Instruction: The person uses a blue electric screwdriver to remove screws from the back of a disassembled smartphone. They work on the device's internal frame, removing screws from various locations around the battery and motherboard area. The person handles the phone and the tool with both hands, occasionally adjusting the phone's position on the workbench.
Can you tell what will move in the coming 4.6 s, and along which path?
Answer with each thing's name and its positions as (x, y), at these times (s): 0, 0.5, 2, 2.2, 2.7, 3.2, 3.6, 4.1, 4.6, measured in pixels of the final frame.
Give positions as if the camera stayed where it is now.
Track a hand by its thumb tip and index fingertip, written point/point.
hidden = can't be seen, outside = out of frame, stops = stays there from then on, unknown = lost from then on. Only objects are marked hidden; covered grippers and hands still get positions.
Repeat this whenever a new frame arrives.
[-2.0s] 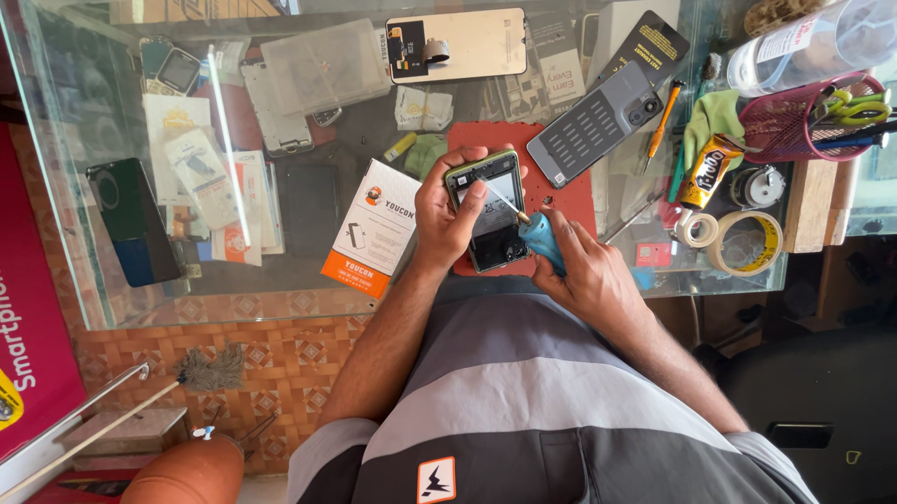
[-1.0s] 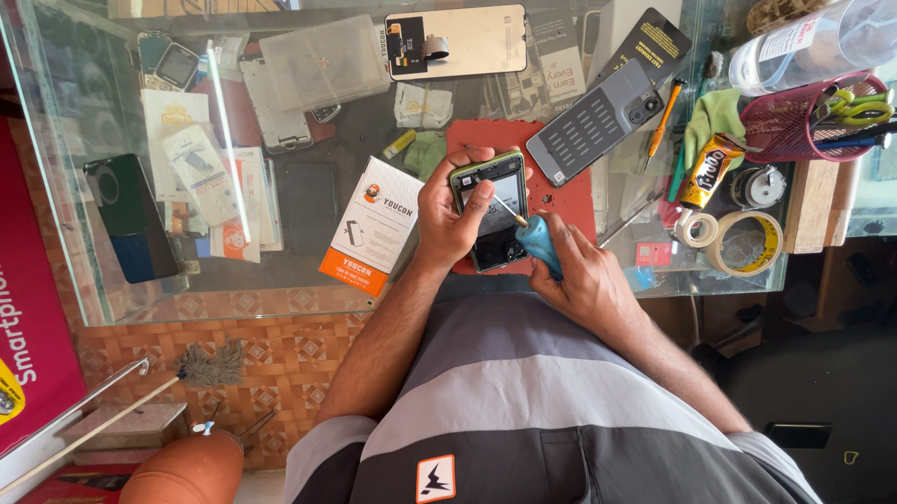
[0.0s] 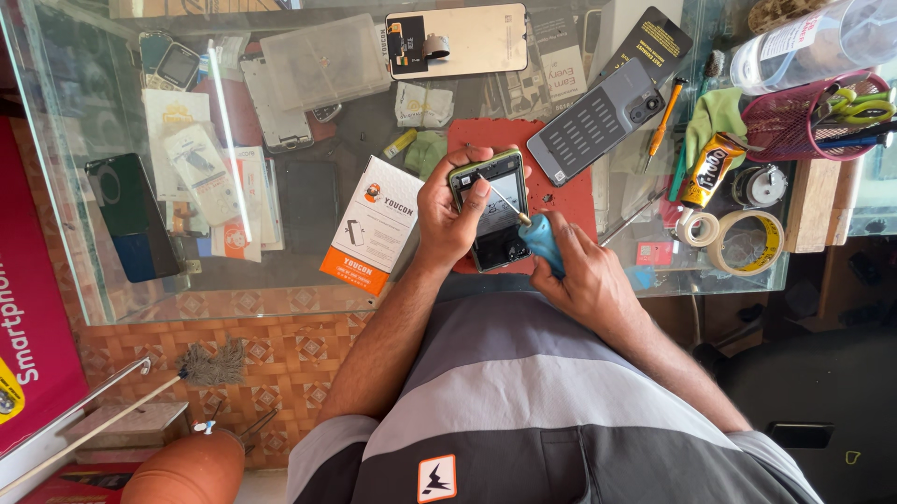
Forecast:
blue electric screwdriver: (542, 241) (543, 240) (540, 240) (531, 248) (536, 244) (535, 244) (561, 236) (568, 244) (560, 254)
left hand: (488, 184)/(488, 156) (492, 183)/(484, 161) (489, 182)/(484, 158) (491, 189)/(488, 156) (490, 186)/(492, 160) (491, 188)/(493, 160) (490, 171)/(472, 135) (506, 183)/(509, 168) (509, 189)/(513, 175)
right hand: (540, 262)/(549, 212) (540, 261)/(550, 210) (537, 263)/(547, 212) (530, 271)/(533, 219) (535, 267)/(542, 215) (534, 267)/(539, 214) (557, 256)/(565, 206) (565, 270)/(575, 212) (556, 277)/(567, 220)

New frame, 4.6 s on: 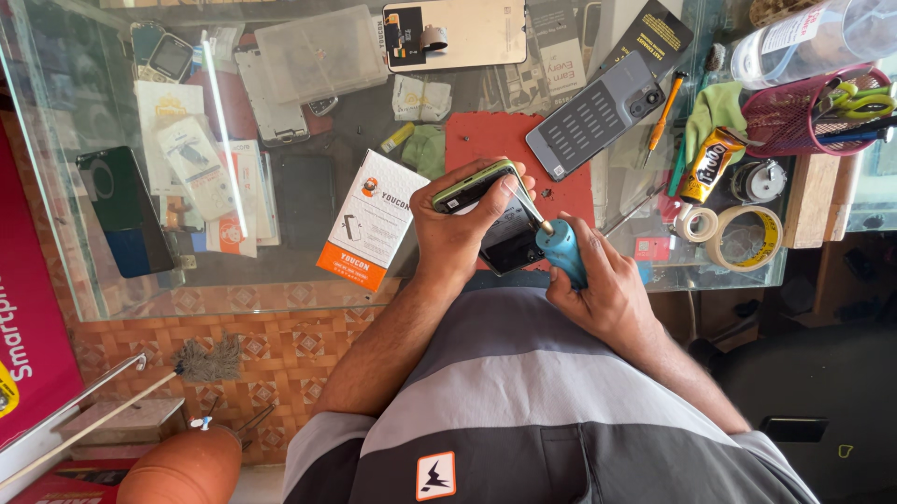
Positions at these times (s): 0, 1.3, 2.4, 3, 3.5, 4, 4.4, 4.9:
opened green-edged smartphone: (495, 217) (481, 202) (479, 202) (477, 205) (480, 208) (482, 212) (482, 212) (483, 204)
blue electric screwdriver: (561, 248) (590, 267) (587, 257) (583, 256) (578, 257) (575, 257) (573, 256) (589, 259)
left hand: (510, 181)/(513, 168) (459, 149)/(466, 122) (516, 206)/(512, 161) (522, 203)/(521, 179) (523, 203)/(521, 176) (523, 202)/(526, 180) (522, 202)/(523, 182) (516, 193)/(516, 167)
right hand: (557, 271)/(568, 214) (605, 269)/(564, 240) (579, 279)/(602, 214) (575, 274)/(596, 215) (569, 274)/(590, 217) (566, 281)/(587, 219) (566, 282)/(582, 218) (580, 284)/(581, 224)

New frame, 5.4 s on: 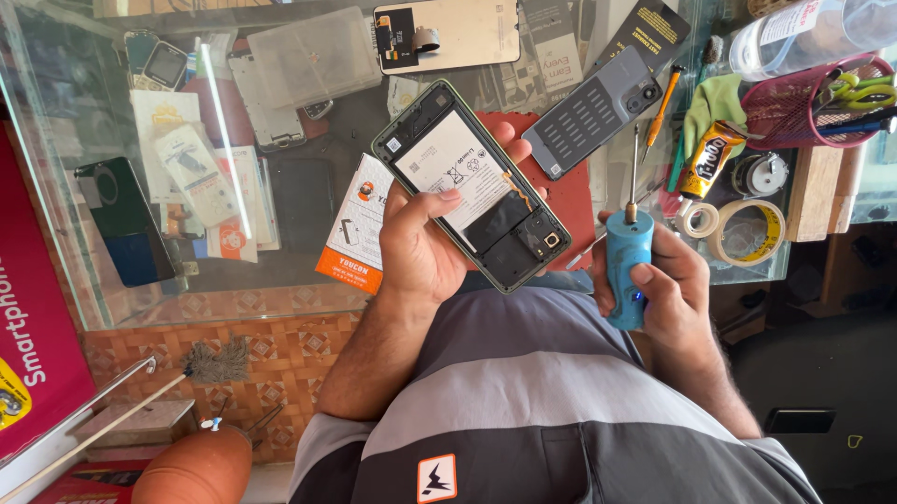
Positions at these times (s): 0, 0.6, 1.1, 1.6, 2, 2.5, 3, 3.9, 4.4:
opened green-edged smartphone: (469, 186) (484, 177) (480, 153) (474, 149) (464, 146) stops
blue electric screwdriver: (628, 258) (601, 258) (593, 267) (582, 278) stops
left hand: (453, 198)/(476, 121) (484, 198)/(483, 114) (467, 188)/(511, 109) (437, 191)/(503, 102) (435, 195)/(493, 99) (440, 193)/(489, 97) stops
right hand: (639, 267)/(608, 219) (614, 269)/(574, 217) (595, 297)/(594, 234) (586, 296)/(587, 238) (582, 295)/(584, 242) stops

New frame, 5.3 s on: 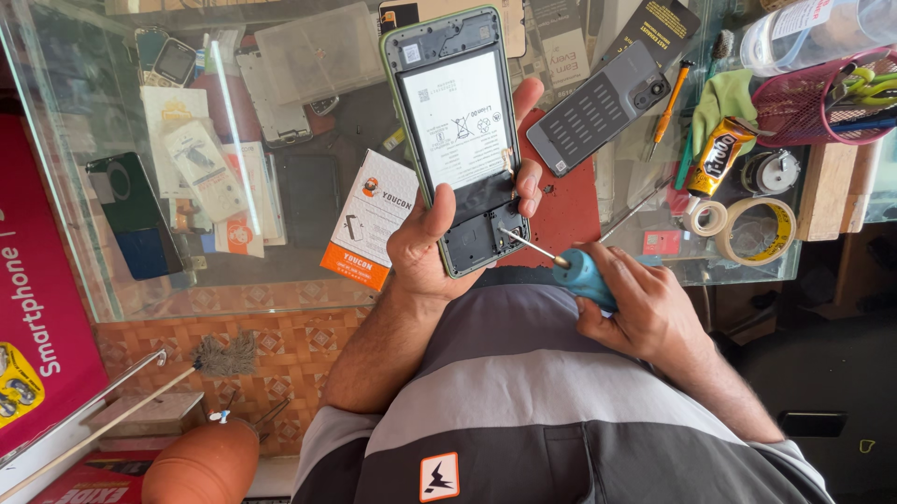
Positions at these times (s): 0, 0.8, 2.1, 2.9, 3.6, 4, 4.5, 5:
opened green-edged smartphone: hidden (463, 140) (433, 142) (428, 151) (424, 156) (425, 150) (437, 144) (433, 145)
blue electric screwdriver: (582, 276) (591, 268) (585, 271) (585, 269) (585, 269) (584, 268) (612, 266) (671, 230)
right hand: (586, 297)/(591, 239) (593, 290)/(600, 233) (579, 293)/(595, 234) (578, 293)/(594, 234) (579, 293)/(592, 236) (577, 292)/(592, 235) (601, 288)/(611, 236) (674, 233)/(663, 190)

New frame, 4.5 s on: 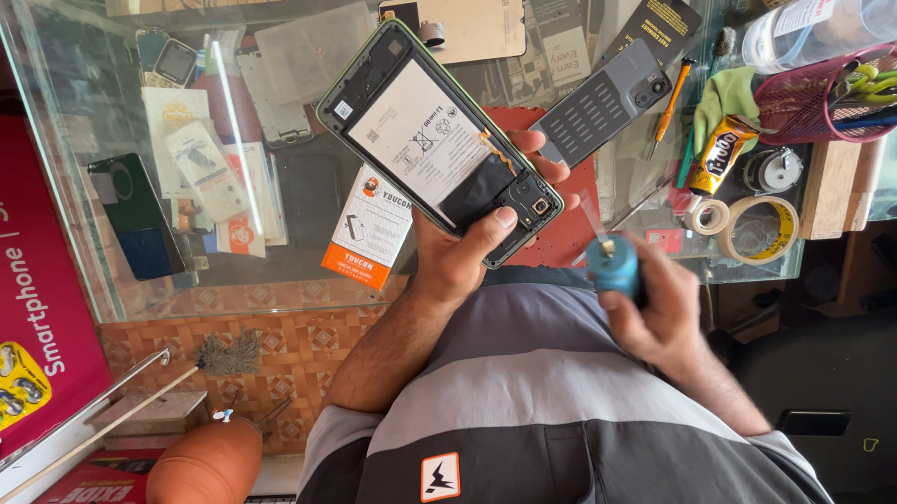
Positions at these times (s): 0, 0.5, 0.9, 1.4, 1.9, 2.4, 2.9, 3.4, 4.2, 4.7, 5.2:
opened green-edged smartphone: (437, 144) (433, 146) (447, 148) (439, 176) (372, 204) (371, 199) (394, 171) (366, 157) stops
blue electric screwdriver: (612, 266) (672, 230) (657, 225) (666, 204) (611, 153) (585, 124) (601, 86) (621, 89) (629, 131) (603, 126) (612, 129)
gray-blue phone back cover: (598, 106) (598, 106) (598, 106) (598, 106) (598, 106) (598, 106) (598, 106) (634, 45) (503, 50) (516, 104) (558, 131)
left hand: (509, 211)/(496, 135) (483, 195)/(497, 132) (460, 178)/(503, 135) (442, 189)/(445, 172) (375, 213)/(353, 216) (398, 224)/(350, 187) (470, 152)/(446, 129) (595, 110)/(573, 60) (524, 114)/(520, 100) (544, 140)/(540, 104) (573, 163)/(567, 125)
right hand: (601, 288)/(611, 236) (675, 233)/(663, 190) (660, 228)/(649, 190) (652, 194)/(662, 179) (571, 171)/(629, 132) (546, 163)/(618, 103) (580, 119)/(632, 63) (592, 121)/(640, 85) (582, 118)/(596, 112) (556, 141)/(589, 113) (584, 149)/(626, 121)

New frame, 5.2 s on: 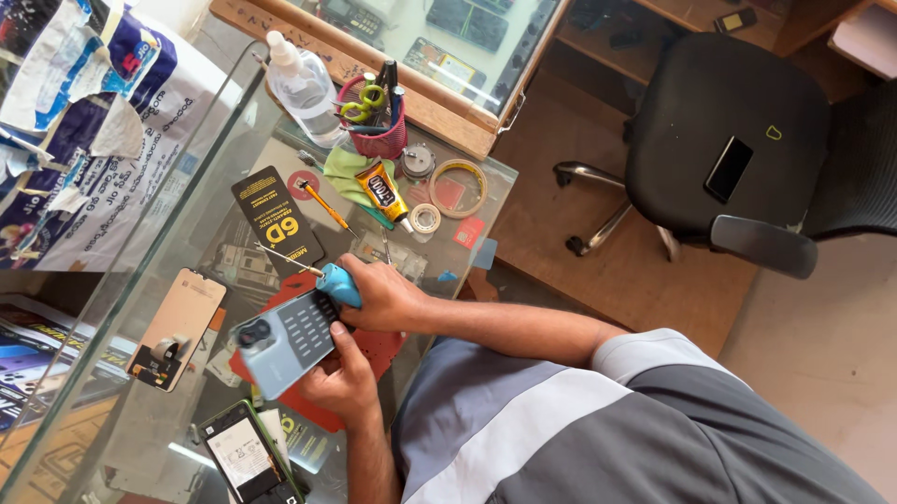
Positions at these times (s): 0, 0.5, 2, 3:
blue electric screwdriver: (338, 284) (346, 283) (343, 305) (345, 265)
gray-blue phone back cover: (287, 342) (255, 364) (291, 382) (300, 367)
left hand: (336, 327)/(309, 317) (302, 358)/(282, 350) (330, 351)/(322, 348) (350, 373)/(317, 380)
right hand: (339, 309)/(339, 272) (350, 306)/(341, 269) (342, 331)/(335, 305) (355, 284)/(342, 241)

